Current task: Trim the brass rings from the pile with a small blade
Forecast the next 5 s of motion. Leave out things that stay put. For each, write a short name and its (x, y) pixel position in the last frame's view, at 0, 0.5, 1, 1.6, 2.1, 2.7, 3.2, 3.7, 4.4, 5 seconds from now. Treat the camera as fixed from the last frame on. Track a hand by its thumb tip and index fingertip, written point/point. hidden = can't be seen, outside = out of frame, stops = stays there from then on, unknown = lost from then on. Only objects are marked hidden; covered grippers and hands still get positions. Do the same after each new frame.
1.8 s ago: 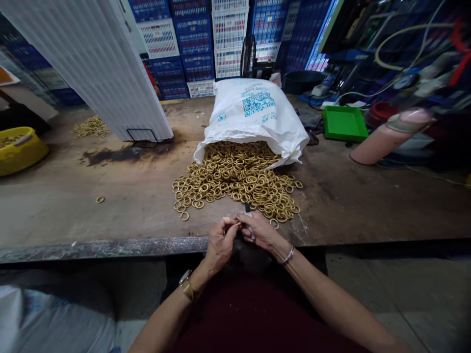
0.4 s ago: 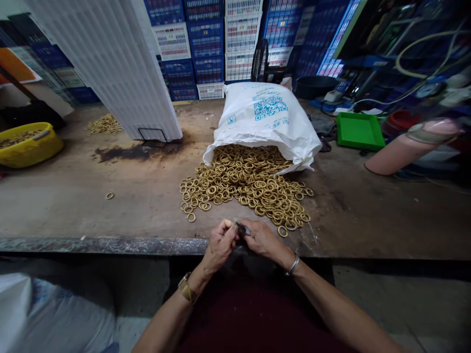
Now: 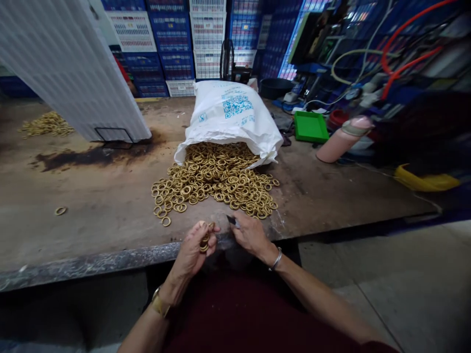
small blade: (233, 222) (250, 218) (226, 215) (223, 214) (226, 209) (219, 226) (239, 212) (231, 212) (239, 213) (231, 212)
left hand: (209, 225)/(209, 232) (207, 223)/(210, 230) (210, 222)/(211, 219) (213, 222)/(212, 228) (213, 224)/(214, 230) (212, 224)/(212, 232) (206, 225)/(207, 231) (206, 225)/(205, 230) (215, 222)/(215, 225) (221, 231)/(223, 223)
right hand: (235, 224)/(232, 221) (252, 221)/(251, 219) (218, 221)/(221, 224) (214, 218)/(217, 223) (217, 216)/(219, 223) (222, 229)/(218, 232) (234, 214)/(237, 208) (235, 215)/(234, 213) (235, 215)/(237, 216) (222, 220)/(228, 223)

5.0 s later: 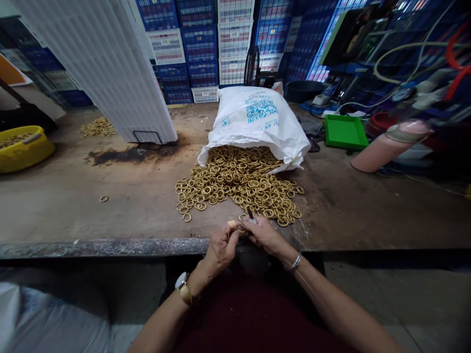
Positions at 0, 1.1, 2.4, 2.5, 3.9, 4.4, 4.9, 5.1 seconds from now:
small blade: (251, 215) (249, 214) (241, 218) (243, 219) (242, 217) (245, 216) stops
handful of brass rings: (230, 233) (230, 236) (227, 239) (227, 237) (219, 243) (222, 239) (224, 233) (224, 233)
left hand: (240, 233)/(242, 224) (232, 224)/(235, 232) (231, 226)/(231, 235) (229, 225)/(231, 234) (222, 224)/(222, 230) (226, 224)/(225, 231) (234, 228)/(238, 226) (233, 228)/(236, 231)
right hand: (241, 222)/(247, 226) (238, 219)/(238, 224) (245, 224)/(242, 223) (243, 224)/(239, 225) (242, 220)/(244, 214) (244, 221)/(246, 220) (237, 223)/(242, 225) (237, 219)/(241, 227)

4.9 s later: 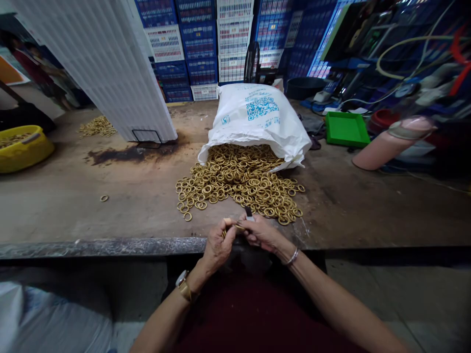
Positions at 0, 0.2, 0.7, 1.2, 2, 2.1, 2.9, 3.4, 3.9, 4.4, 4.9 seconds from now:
small blade: (249, 213) (249, 213) (246, 215) (248, 216) (239, 219) (242, 211) (246, 203) (246, 211) (243, 212) (244, 213) (237, 227)
handful of brass rings: (225, 232) (225, 232) (230, 237) (228, 237) (232, 244) (224, 246) (216, 238) (225, 233) stops
left hand: (235, 228)/(239, 226) (233, 227)/(237, 231) (234, 226)/(236, 233) (231, 225)/(232, 232) (232, 230)/(233, 238) (227, 225)/(228, 234) (219, 221)/(220, 224) (227, 218)/(230, 224) (231, 221)/(234, 228) (226, 223)/(229, 230) (226, 224)/(229, 232)
right hand: (237, 222)/(243, 224) (238, 218)/(242, 226) (236, 221)/(238, 228) (240, 222)/(239, 227) (244, 223)/(241, 223) (245, 216)/(242, 213) (243, 206)/(241, 207) (234, 218)/(236, 222) (233, 218)/(236, 220) (235, 219)/(235, 222) (238, 231)/(234, 235)

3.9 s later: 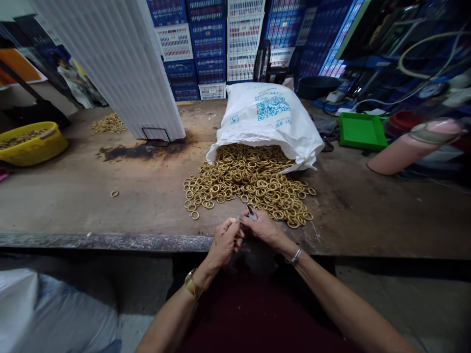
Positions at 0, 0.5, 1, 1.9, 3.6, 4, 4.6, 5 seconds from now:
small blade: (252, 213) (252, 214) (245, 228) (241, 196) hidden (248, 206) (247, 204) (251, 203)
handful of brass rings: (236, 235) (234, 237) (234, 237) (227, 242) hidden hidden (234, 224) (235, 222)
left hand: (239, 221)/(242, 228) (234, 223)/(237, 230) (235, 225)/(237, 233) (232, 224)/(230, 230) unknown
right hand: (241, 219)/(244, 221) (243, 219)/(243, 223) (245, 232)/(241, 235) (245, 198)/(246, 198) unknown

